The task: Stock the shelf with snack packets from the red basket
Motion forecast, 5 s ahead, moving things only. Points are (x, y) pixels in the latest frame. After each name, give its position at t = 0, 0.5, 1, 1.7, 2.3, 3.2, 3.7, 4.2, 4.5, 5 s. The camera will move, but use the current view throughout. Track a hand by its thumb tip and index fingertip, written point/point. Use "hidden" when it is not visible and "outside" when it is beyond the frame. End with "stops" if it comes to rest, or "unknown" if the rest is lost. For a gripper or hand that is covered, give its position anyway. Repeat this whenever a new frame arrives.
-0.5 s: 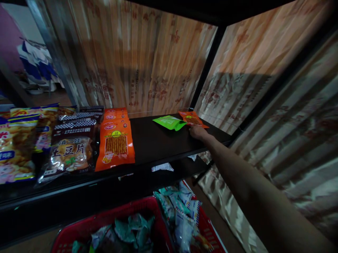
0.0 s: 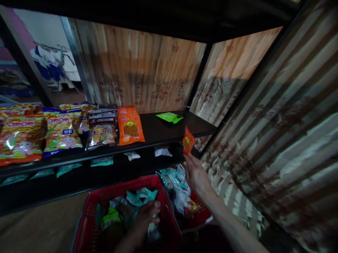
orange snack packet: (188, 142) (137, 191) (138, 193) (134, 196) (138, 192) (136, 187) (130, 180) (132, 179) stops
left hand: (158, 203)/(161, 204) (135, 202)/(142, 205) (137, 207)/(139, 202) (126, 187)/(128, 189) (128, 183)/(131, 183) (129, 188)/(130, 186) (126, 188)/(126, 182) (129, 203)/(129, 185) (129, 201)/(130, 186) (130, 198)/(130, 184)
right hand: (186, 162)/(182, 153) (132, 246)/(125, 235) (147, 176)/(146, 175) (144, 181)/(144, 185) (147, 181)/(146, 181) (146, 183)/(145, 183) (143, 194)/(142, 186) (143, 191)/(143, 185) (144, 193)/(143, 185) (145, 195)/(143, 186)

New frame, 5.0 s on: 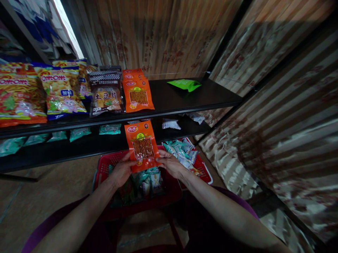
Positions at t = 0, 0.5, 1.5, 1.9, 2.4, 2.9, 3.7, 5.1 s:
orange snack packet: (143, 145) (142, 148) (152, 151) (148, 156) (144, 157) (147, 157) (147, 153) (147, 155)
left hand: (140, 163)/(139, 151) (141, 160)/(140, 151) (150, 168)/(149, 156) (134, 150)/(136, 149) (134, 150)/(135, 150) (138, 154)/(138, 151) (138, 156)/(137, 152) (142, 168)/(142, 161)

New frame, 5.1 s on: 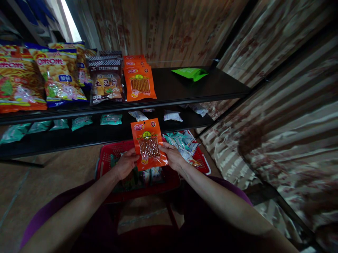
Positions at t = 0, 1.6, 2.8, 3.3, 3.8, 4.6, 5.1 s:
orange snack packet: (148, 144) (143, 62) (140, 82) (141, 83) (142, 83) (142, 85) (143, 85)
left hand: (143, 156)/(143, 149) (139, 79)/(129, 60) (144, 107)/(144, 98) (148, 101)/(144, 99) (144, 93)/(141, 86) (144, 98)/(145, 89) (145, 98)/(145, 90)
right hand: (157, 146)/(157, 144) (155, 69)/(151, 69) (152, 86)/(152, 84) (149, 84)/(152, 82) (149, 83)/(153, 81) (150, 71)/(148, 71) (151, 70)/(149, 68)

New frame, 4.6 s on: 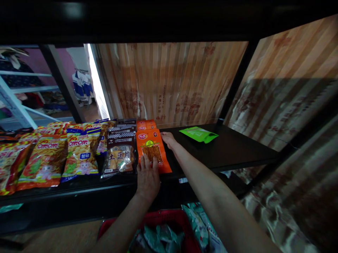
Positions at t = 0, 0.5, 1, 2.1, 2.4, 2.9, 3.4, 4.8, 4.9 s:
left hand: (154, 170)/(154, 158) (155, 170)/(154, 159) (155, 170)/(155, 159) (155, 170)/(155, 159) (155, 170)/(154, 159) (155, 169)/(154, 158) (155, 167)/(154, 156) (163, 166)/(153, 153) (163, 165)/(154, 153)

